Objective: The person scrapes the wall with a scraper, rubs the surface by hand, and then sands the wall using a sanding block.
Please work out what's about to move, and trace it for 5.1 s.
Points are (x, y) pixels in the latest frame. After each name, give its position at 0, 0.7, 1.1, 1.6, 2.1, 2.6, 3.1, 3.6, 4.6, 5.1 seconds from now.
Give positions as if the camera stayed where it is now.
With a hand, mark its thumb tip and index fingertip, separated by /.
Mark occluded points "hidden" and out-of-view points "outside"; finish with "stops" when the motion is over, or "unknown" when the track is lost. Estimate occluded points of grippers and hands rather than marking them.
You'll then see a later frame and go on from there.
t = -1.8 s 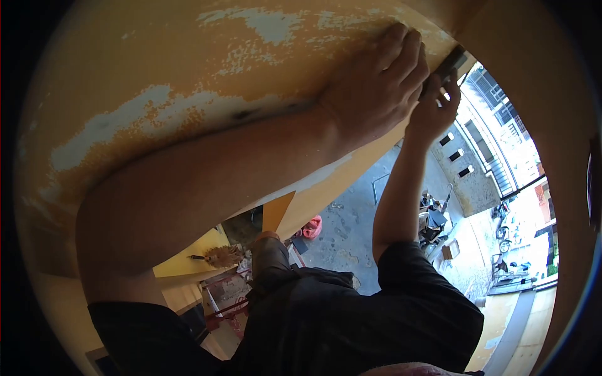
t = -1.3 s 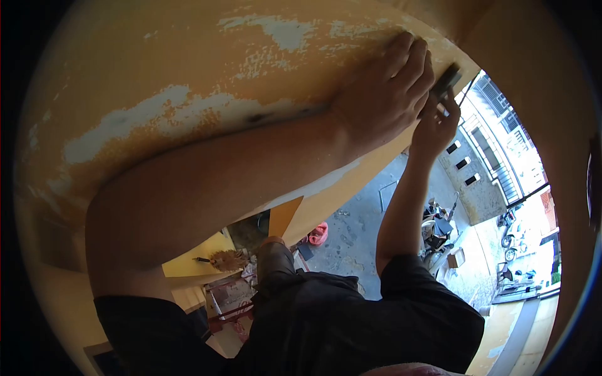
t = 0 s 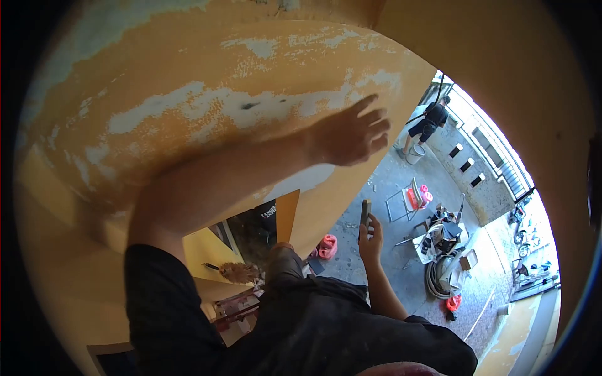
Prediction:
dark rectangular sanding block: (365, 218) (342, 228) (343, 227) (347, 227) (342, 229) (334, 228) (327, 237) (323, 235) (396, 80) (409, 70)
left hand: (372, 149)/(381, 135) (324, 221)/(319, 213) (334, 224)/(326, 218) (350, 225)/(337, 214) (343, 226)/(332, 216) (336, 225)/(325, 213) (332, 236)/(326, 228) (326, 233)/(318, 227) (366, 105)/(380, 86) (365, 101)/(377, 79)
right hand: (364, 225)/(372, 214) (340, 234)/(345, 221) (342, 233)/(347, 220) (347, 233)/(353, 220) (342, 235)/(346, 222) (335, 234)/(337, 220) (329, 243)/(329, 230) (325, 238)/(324, 227) (387, 95)/(401, 85) (402, 81)/(416, 72)

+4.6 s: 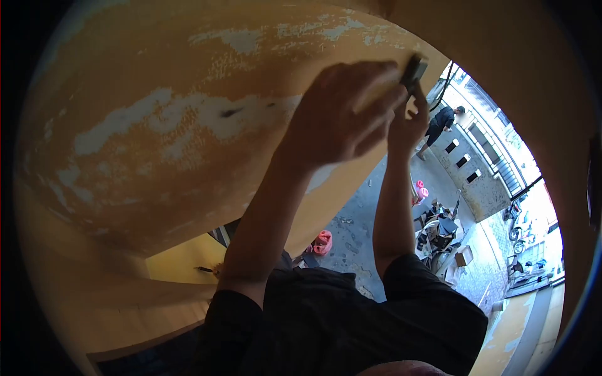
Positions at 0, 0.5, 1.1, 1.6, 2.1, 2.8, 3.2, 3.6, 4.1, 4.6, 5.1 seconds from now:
dark rectangular sanding block: (409, 79) (424, 68) (415, 76) (428, 61) (425, 64) (427, 61) (423, 64) (427, 57) (418, 78) (402, 151) (381, 194)
left hand: (383, 111)/(404, 90) (381, 105)/(400, 80) (374, 90)/(394, 62) (378, 98)/(400, 71) (384, 99)/(403, 71) (384, 104)/(401, 78) (382, 102)/(398, 78) (385, 102)/(398, 79) (385, 97)/(399, 76) (393, 100)/(405, 85) (369, 167)/(376, 150)
right hand: (398, 95)/(414, 85) (415, 80)/(432, 71) (407, 88)/(424, 78) (419, 74)/(436, 65) (415, 75)/(432, 67) (418, 73)/(435, 65) (410, 78)/(427, 71) (419, 70)/(435, 63) (408, 87)/(424, 81) (396, 157)/(405, 149) (383, 202)/(384, 186)

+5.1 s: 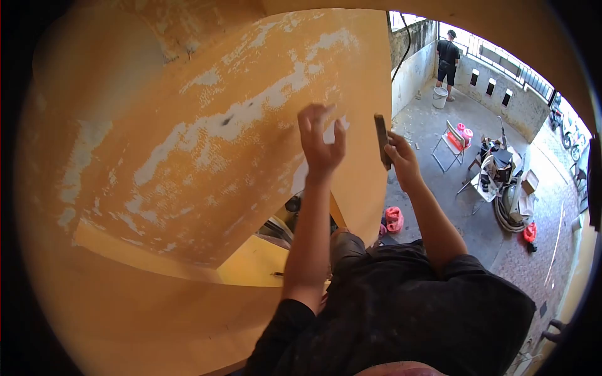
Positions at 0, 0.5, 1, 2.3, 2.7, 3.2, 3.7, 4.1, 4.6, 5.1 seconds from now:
dark rectangular sanding block: (383, 141) (361, 174) (373, 177) (322, 232) (314, 255) (315, 267) (303, 275) (291, 294) (335, 253) (388, 106)
left hand: (337, 121)/(332, 105) (334, 170)/(334, 165) (300, 242)/(293, 238) (312, 305)/(307, 306) (318, 302)/(307, 306) (321, 303)/(311, 308) (318, 304)/(314, 308) (315, 306)/(313, 308) (317, 293)/(308, 296) (367, 142)/(372, 134)
right hand: (387, 147)/(383, 134) (371, 174)/(360, 167) (382, 176)/(372, 175) (326, 228)/(319, 230) (321, 250)/(310, 252) (320, 262)/(311, 265) (309, 272)/(300, 273) (295, 289)/(286, 292) (341, 249)/(329, 250) (390, 114)/(390, 100)

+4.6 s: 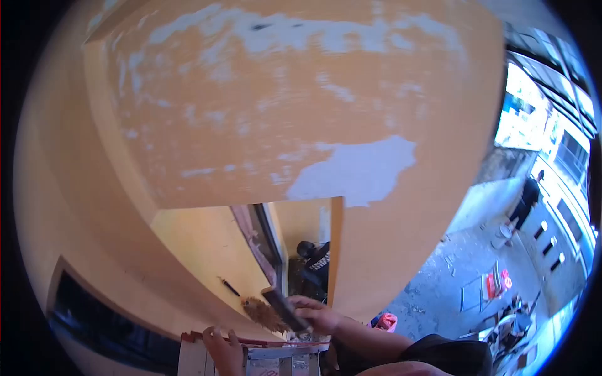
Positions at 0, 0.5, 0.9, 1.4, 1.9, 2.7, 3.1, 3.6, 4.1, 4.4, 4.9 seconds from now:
dark rectangular sanding block: (286, 310) (472, 160) (471, 53) (467, 37) (465, 38) (464, 33) (464, 34) (465, 30) (464, 26) (464, 30) (465, 31)
left hand: (232, 331)/(221, 325) (427, 158)/(441, 141) (435, 24)/(440, 3) (435, 31)/(436, 4) (436, 39)/(436, 7) (429, 38)/(432, 5) (430, 34)/outside (433, 39)/(433, 4) (439, 43)/(433, 0) (436, 38)/(435, 4) (434, 38)/(434, 5)
right hand: (296, 312)/(283, 302) (471, 170)/(479, 154) (463, 65)/(473, 54) (458, 44)/(471, 36) (456, 44)/(470, 36) (452, 38)/(466, 30) (453, 45)/(466, 36) (454, 39)/(468, 33) (453, 36)/(467, 28) (453, 40)/(467, 32) (455, 41)/(468, 32)

